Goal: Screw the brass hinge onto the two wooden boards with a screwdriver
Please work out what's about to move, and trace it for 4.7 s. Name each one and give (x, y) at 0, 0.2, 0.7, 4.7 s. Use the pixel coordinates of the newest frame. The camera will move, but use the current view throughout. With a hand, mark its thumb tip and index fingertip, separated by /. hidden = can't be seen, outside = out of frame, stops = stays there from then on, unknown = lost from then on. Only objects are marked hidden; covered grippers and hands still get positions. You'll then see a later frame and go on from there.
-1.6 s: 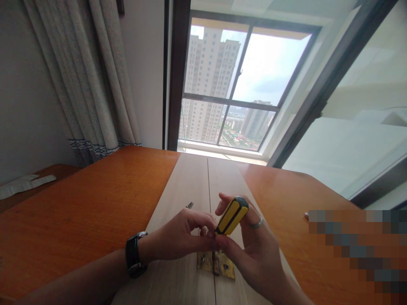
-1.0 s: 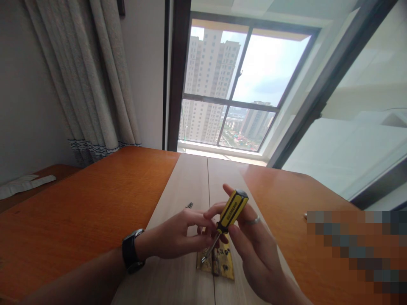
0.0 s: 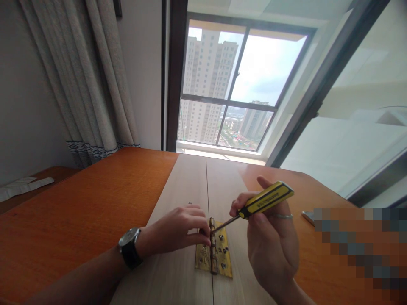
yellow and black screwdriver: (252, 208) (246, 201) (236, 202) (241, 195)
left hand: (212, 245)/(205, 242) (200, 212)/(198, 214) (184, 198)/(181, 200) (203, 202)/(215, 203)
right hand: (254, 208)/(258, 181) (248, 202)/(250, 181) (239, 202)/(239, 181) (241, 196)/(239, 180)

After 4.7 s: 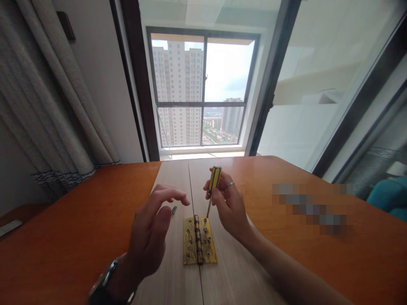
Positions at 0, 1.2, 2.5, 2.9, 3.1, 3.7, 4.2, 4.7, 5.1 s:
yellow and black screwdriver: (212, 188) (212, 193) (210, 193) (211, 194) (207, 196) (210, 195) (210, 194) (208, 195) (205, 195)
left hand: (172, 202)/(187, 200) (170, 200)/(171, 205) (179, 205)/(171, 214) (178, 205)/(170, 214) (179, 205)/(170, 214) (179, 204)/(171, 213) (178, 204)/(171, 212) (177, 202)/(173, 210) (191, 188)/(193, 195)
right hand: (213, 189)/(209, 175) (213, 193)/(210, 178) (211, 192)/(208, 178) (211, 193)/(208, 179) (211, 194)/(210, 172) (204, 194)/(210, 175) (210, 190)/(203, 179) (206, 188)/(199, 184) (205, 188)/(198, 188)

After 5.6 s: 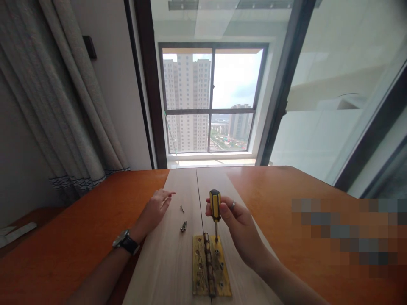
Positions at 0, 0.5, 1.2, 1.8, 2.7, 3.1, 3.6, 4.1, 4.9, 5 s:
left hand: (172, 198)/(178, 198) (180, 208)/(188, 207) (175, 210)/(185, 210) (174, 216)/(185, 213) (177, 214)/(187, 212) (178, 212)/(187, 211) (177, 221)/(191, 215) (180, 223)/(191, 218) (180, 226)/(194, 221) (182, 226)/(194, 220)
right hand: (219, 202)/(208, 208) (224, 195)/(209, 196) (227, 202)/(216, 206) (225, 197)/(211, 206) (220, 201)/(207, 207) stops

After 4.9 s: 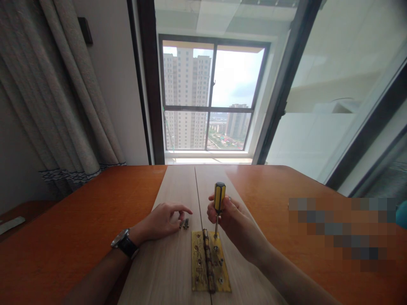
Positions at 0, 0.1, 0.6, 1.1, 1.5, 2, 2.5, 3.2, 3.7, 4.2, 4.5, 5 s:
left hand: (178, 222)/(192, 217) (180, 222)/(193, 216) (180, 217)/(190, 210) (180, 216)/(191, 205) (181, 214)/(191, 203) (200, 194)/(207, 185) (215, 201)/(219, 197) (228, 218)/(231, 213) (225, 218)/(230, 217) (222, 220)/(225, 228) (221, 223)/(222, 232) (223, 222)/(226, 228)
right hand: (224, 196)/(209, 202) (224, 195)/(209, 202) (224, 197)/(209, 203) (225, 193)/(213, 207) (222, 194)/(211, 203) (222, 194)/(210, 206) (213, 198)/(209, 205) (223, 209)/(217, 196) (219, 202)/(216, 184) (221, 201)/(226, 182) (223, 198)/(220, 186) (215, 204)/(215, 197)

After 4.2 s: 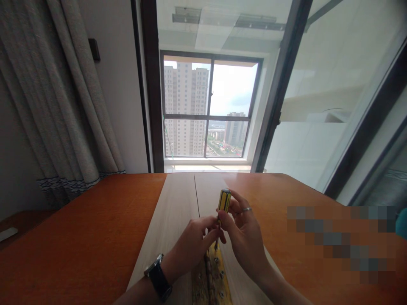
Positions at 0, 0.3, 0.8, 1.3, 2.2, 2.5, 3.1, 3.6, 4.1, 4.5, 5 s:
left hand: (221, 230)/(225, 239) (221, 234)/(222, 243) (223, 232)/(226, 239) (220, 234)/(221, 243) (219, 238)/(222, 248) (218, 236)/(219, 246) (220, 235)/(221, 246) (220, 236)/(221, 246) (220, 238)/(222, 245) stops
right hand: (220, 210)/(225, 192) (223, 208)/(219, 195) (215, 214)/(214, 207) (218, 210)/(216, 196) (216, 212)/(210, 200) (218, 212)/(215, 196) (218, 210)/(212, 204) (212, 213)/(220, 210) (217, 213)/(215, 214) (216, 215)/(214, 214) (214, 215)/(221, 200)

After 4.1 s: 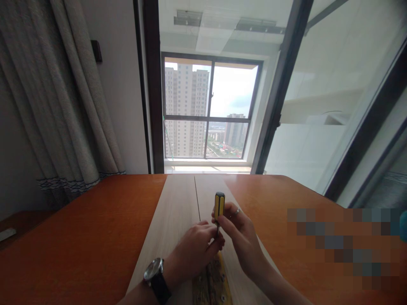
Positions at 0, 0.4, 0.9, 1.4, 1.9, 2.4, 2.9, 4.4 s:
right hand: (218, 215)/(216, 216) (217, 217)/(215, 216) (215, 217)/(222, 202) (223, 211)/(217, 208) (226, 207)/(217, 207) (218, 213)/(217, 203) (221, 212)/(217, 202) (221, 212)/(218, 200)

